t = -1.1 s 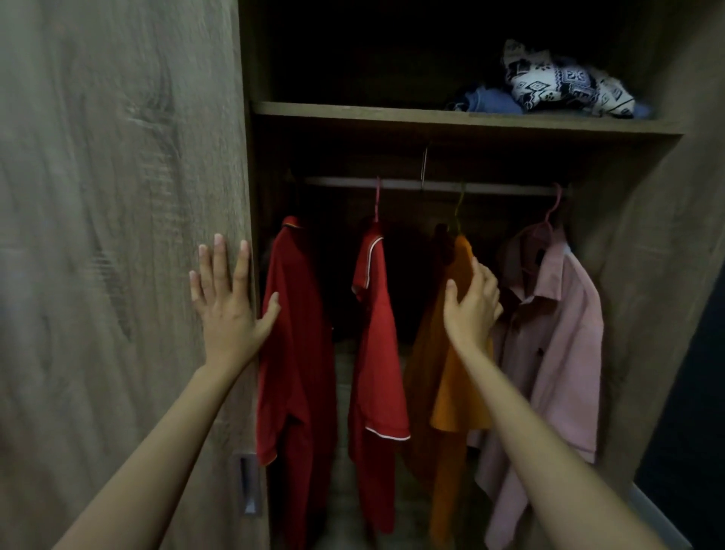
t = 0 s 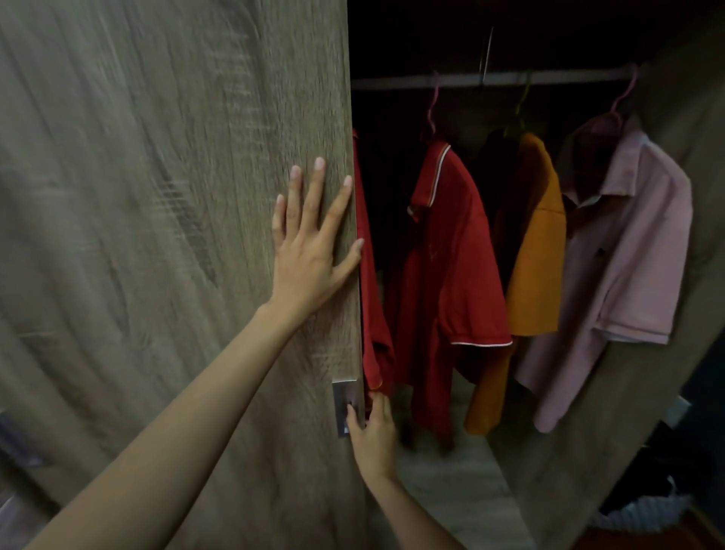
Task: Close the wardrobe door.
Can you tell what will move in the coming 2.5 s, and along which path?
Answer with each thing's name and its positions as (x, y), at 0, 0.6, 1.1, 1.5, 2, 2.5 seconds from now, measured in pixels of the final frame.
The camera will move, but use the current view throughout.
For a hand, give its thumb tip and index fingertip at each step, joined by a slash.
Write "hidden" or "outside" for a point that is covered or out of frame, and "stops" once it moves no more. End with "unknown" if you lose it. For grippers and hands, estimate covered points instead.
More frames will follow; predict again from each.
wooden sliding wardrobe door: (181, 278) (257, 273) (400, 266) (515, 261) (606, 256) (622, 254)
left hand: (361, 231)/(340, 175) (397, 257)/(390, 202) (519, 255)/(529, 198) (605, 262)/(631, 206) (667, 260)/(698, 204) (684, 258)/(716, 202)
right hand: (348, 406)/(361, 397) (401, 404)/(410, 395) (497, 395)/(503, 388) (583, 387)/(586, 388) (645, 381)/(661, 390) (656, 378)/(676, 378)

